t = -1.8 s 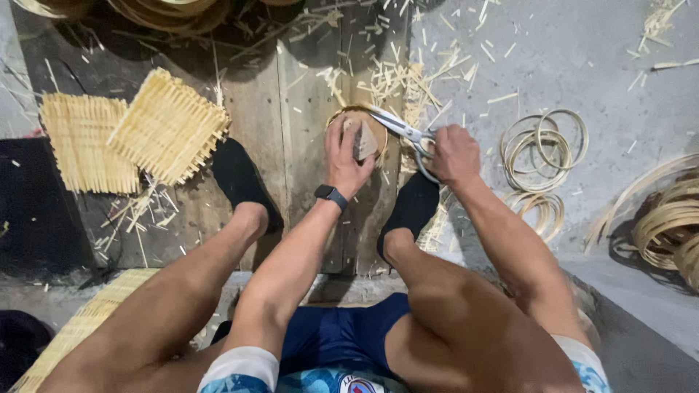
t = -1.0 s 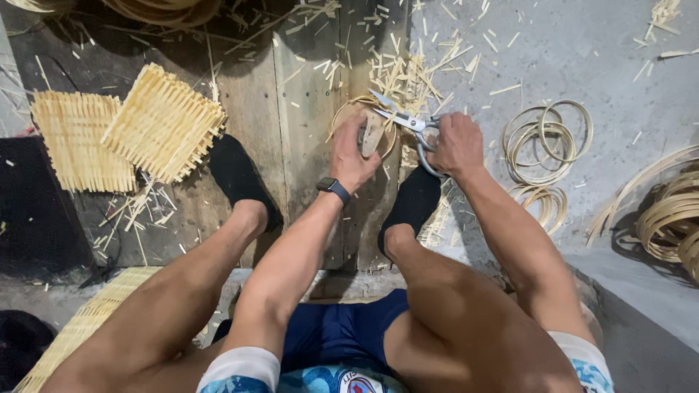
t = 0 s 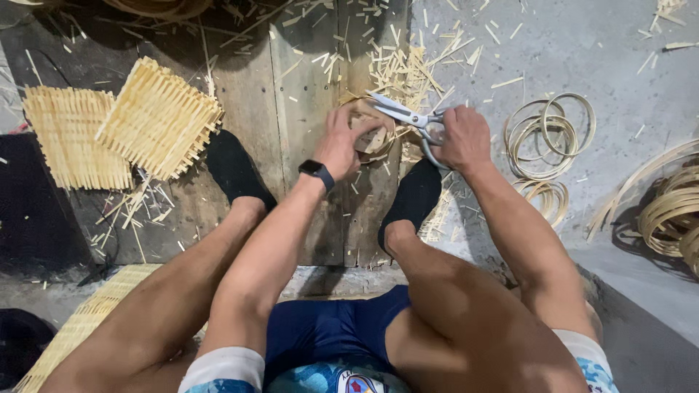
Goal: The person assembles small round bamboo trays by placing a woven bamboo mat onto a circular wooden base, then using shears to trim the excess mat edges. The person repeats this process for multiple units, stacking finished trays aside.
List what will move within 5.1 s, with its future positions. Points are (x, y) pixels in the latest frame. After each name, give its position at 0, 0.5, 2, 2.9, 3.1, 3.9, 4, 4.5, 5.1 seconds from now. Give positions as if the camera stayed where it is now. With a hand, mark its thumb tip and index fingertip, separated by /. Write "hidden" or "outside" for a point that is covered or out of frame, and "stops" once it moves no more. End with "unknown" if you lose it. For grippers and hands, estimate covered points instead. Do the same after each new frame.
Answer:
metal shears with grey handles: (418, 121) (417, 123) (417, 123) (451, 101) (462, 95) stops
round wooden base with block handle: (367, 132) (363, 132) (363, 132) (365, 134) (367, 139) (375, 157) (374, 154) (361, 136) (366, 132)
small round bamboo tray: (364, 130) (360, 130) (360, 131) (363, 133) (365, 138) (373, 148) (372, 145) (359, 140) (363, 134)
left hand: (357, 152)/(379, 119) (370, 154)/(371, 116) (360, 148)/(371, 113) (356, 124)/(341, 95) (351, 113)/(350, 107) (364, 123)/(364, 116) (362, 123)/(363, 116) (338, 158)/(345, 153) (348, 150)/(349, 141)
right hand: (427, 139)/(449, 124) (435, 134)/(445, 125) (437, 135)/(445, 124) (448, 126)/(472, 115) (450, 129)/(477, 102) (392, 141)/(396, 136) (395, 139)/(397, 134) (391, 151)/(388, 154) (386, 157)/(383, 154)

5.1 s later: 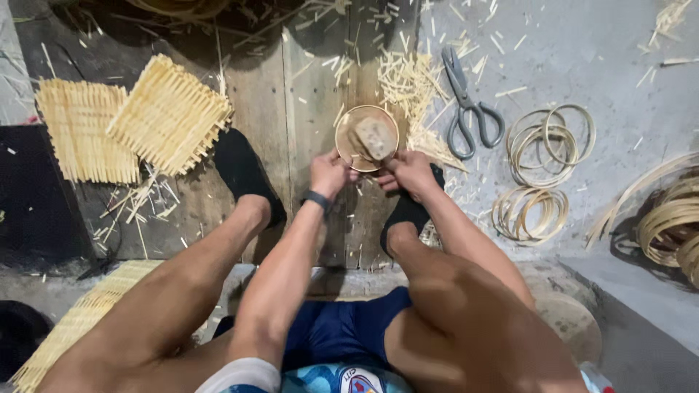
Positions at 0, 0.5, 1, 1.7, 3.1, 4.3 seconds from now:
round wooden base with block handle: (369, 138) (386, 147) (384, 138) (381, 134) (371, 138) (356, 124)
small round bamboo tray: (367, 139) (379, 128) (379, 122) (378, 119) hidden hidden
woven bamboo mat: (169, 116) (169, 116) (169, 116) (169, 116) (169, 116) (147, 103)
left hand: (351, 154)/(353, 146) (378, 130)/(376, 112) (378, 122)/(376, 112) (370, 102)/(364, 118) (354, 126)/(349, 117) (188, 124)/(179, 122)
right hand: (389, 162)/(386, 159) (372, 165)/(390, 148) (371, 153)/(387, 145) (366, 150)/(379, 141) (392, 137)/(383, 134) (386, 142)/(383, 149)

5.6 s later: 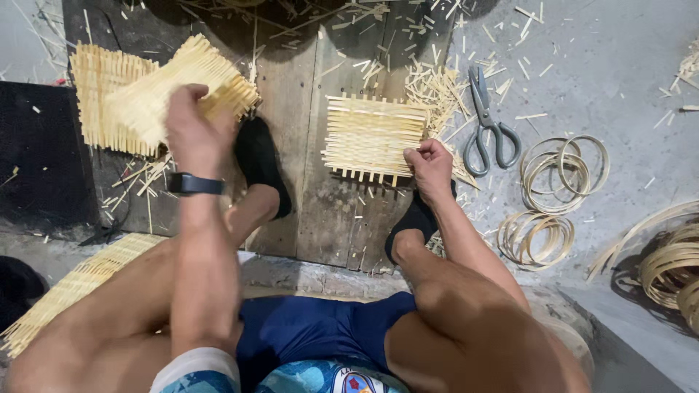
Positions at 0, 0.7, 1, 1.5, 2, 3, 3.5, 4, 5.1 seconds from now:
woven bamboo mat: (375, 136) (376, 142) (374, 140) (365, 137) (354, 134) (378, 140) stops
thin bamboo ring: (584, 165) (584, 165) (584, 165) (584, 165) (583, 157) (482, 351) (444, 301) (392, 155) (371, 143)
left hand: (230, 108)/(201, 90) (343, 145)/(334, 141) (360, 171)/(352, 164) (358, 175)/(354, 173) (350, 173)/(344, 171) (420, 142)/(441, 168) (387, 106)/(380, 167) (322, 81)/(344, 87) (343, 126)/(338, 118)
right hand: (406, 151)/(414, 151) (408, 152)/(416, 152) (407, 151)/(415, 151) (404, 154)/(411, 150) (540, 176)/(552, 168) (441, 186)/(448, 172) (411, 169)/(412, 161) (468, 103)/(434, 118) (407, 133)/(415, 127)

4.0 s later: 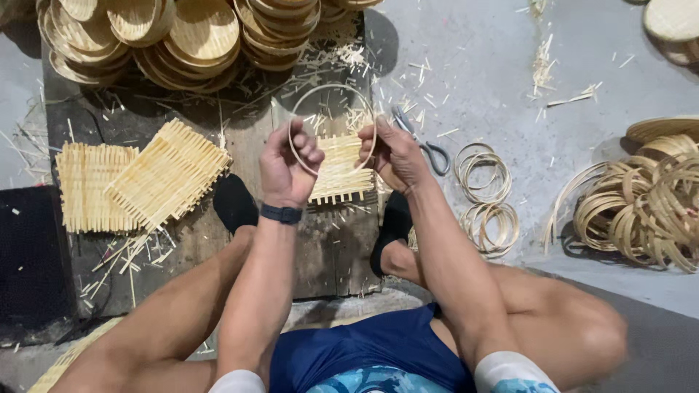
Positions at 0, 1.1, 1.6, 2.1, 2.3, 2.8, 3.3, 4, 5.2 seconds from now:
woven bamboo mat: (337, 168) (337, 168) (337, 168) (337, 168) (337, 168) (335, 172) (355, 172) (342, 174) (344, 167)
thin bamboo ring: (333, 130) (328, 167) (325, 169) (332, 172) (333, 175) (335, 174) (352, 174) hidden (343, 167)
left hand: (281, 122)/(298, 124) (303, 170)/(298, 165) (303, 175)/(296, 168) (309, 173)/(302, 170) (309, 172)/(303, 171) (308, 169)/(303, 165) (335, 148)/(335, 147) (328, 150)/(327, 151) (330, 194)/(334, 187)
right hand: (383, 118)/(365, 134) (355, 164)/(360, 159) (352, 164)/(357, 159) (357, 161)/(362, 158) (357, 164)/(362, 159) (357, 164)/(363, 159) (341, 199)/(342, 208) (355, 161)/(359, 167) (430, 183)/(441, 172)

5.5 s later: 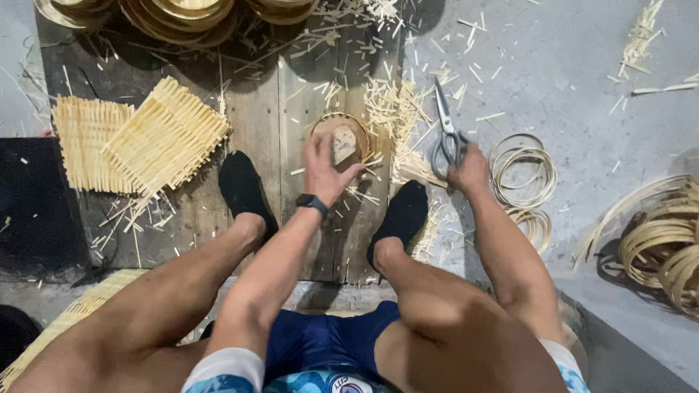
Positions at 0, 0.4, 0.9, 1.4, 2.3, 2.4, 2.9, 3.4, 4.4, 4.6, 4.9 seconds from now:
metal shears with grey handles: (448, 129) (430, 156) (417, 168) (425, 154) (421, 148) (415, 148) (416, 151) (419, 150) (415, 144) (413, 146) (457, 128)
round wooden base with block handle: (341, 142) (360, 152) (359, 149) (370, 150) (369, 151) (371, 153) (368, 157) (364, 152) (364, 155) stops
woven bamboo mat: (341, 143) (359, 151) (360, 149) (368, 150) (366, 150) (368, 153) (365, 154) (361, 152) stops
thin bamboo ring: (340, 143) (358, 151) (359, 149) (368, 150) (366, 150) (368, 153) (365, 154) (361, 152) stops
left hand: (349, 164)/(329, 134) (346, 166)/(365, 137) (366, 167)/(365, 136) (377, 173)/(365, 131) (365, 165)/(363, 134) (365, 167)/(371, 137) (362, 171)/(372, 137) (374, 175)/(360, 132) (353, 174)/(373, 148) (356, 175)/(375, 149) (347, 133)/(343, 129)
right hand: (453, 167)/(466, 149) (423, 175)/(442, 177) (404, 181)/(413, 202) (435, 170)/(451, 161) (427, 166)/(444, 149) (425, 166)/(443, 150) (433, 162)/(439, 150) (434, 163)/(445, 151) (420, 166)/(444, 152) (426, 159)/(440, 151) (445, 159)/(469, 147)

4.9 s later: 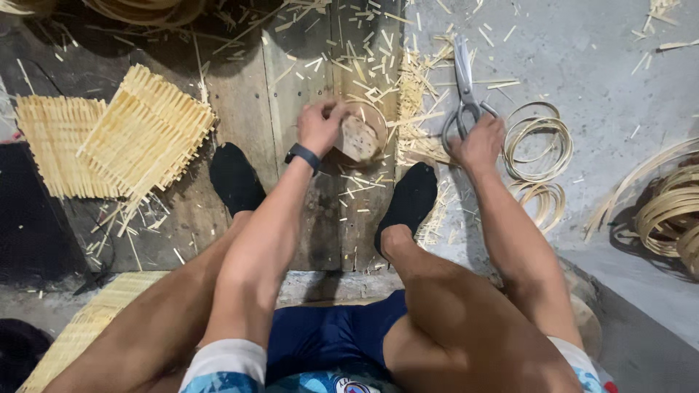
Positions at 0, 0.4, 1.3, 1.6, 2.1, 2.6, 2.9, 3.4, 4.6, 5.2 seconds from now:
round wooden base with block handle: (359, 135) (373, 152) (357, 146) (372, 155) (372, 142) (398, 136) (369, 139) (356, 132) hidden hidden
woven bamboo mat: (357, 131) (372, 143) (356, 146) (360, 135) (367, 125) outside hidden hidden hidden hidden
thin bamboo ring: (357, 131) (372, 143) (356, 146) (360, 135) (367, 125) outside hidden hidden hidden hidden
woven bamboo mat: (145, 131) (145, 131) (145, 131) (145, 131) (145, 131) (145, 131) (145, 131) (145, 131) (351, 129) (356, 133)
left hand: (344, 109)/(340, 104) (367, 120)/(366, 109) (338, 155)/(342, 152) (365, 133)/(360, 124) (355, 118)/(359, 116) outside (348, 114)/(352, 122) (179, 116)/(160, 105) (318, 140)/(312, 138) (340, 164)/(333, 159)
right hand: (452, 132)/(479, 117) (397, 137)/(398, 133) (384, 150)/(387, 151) (375, 154)/(382, 144) (371, 151)/(379, 145) (418, 142)/(398, 130) (396, 135)/(374, 126) (373, 134)/(371, 132) (385, 138)/(397, 122) (383, 140)/(387, 131)

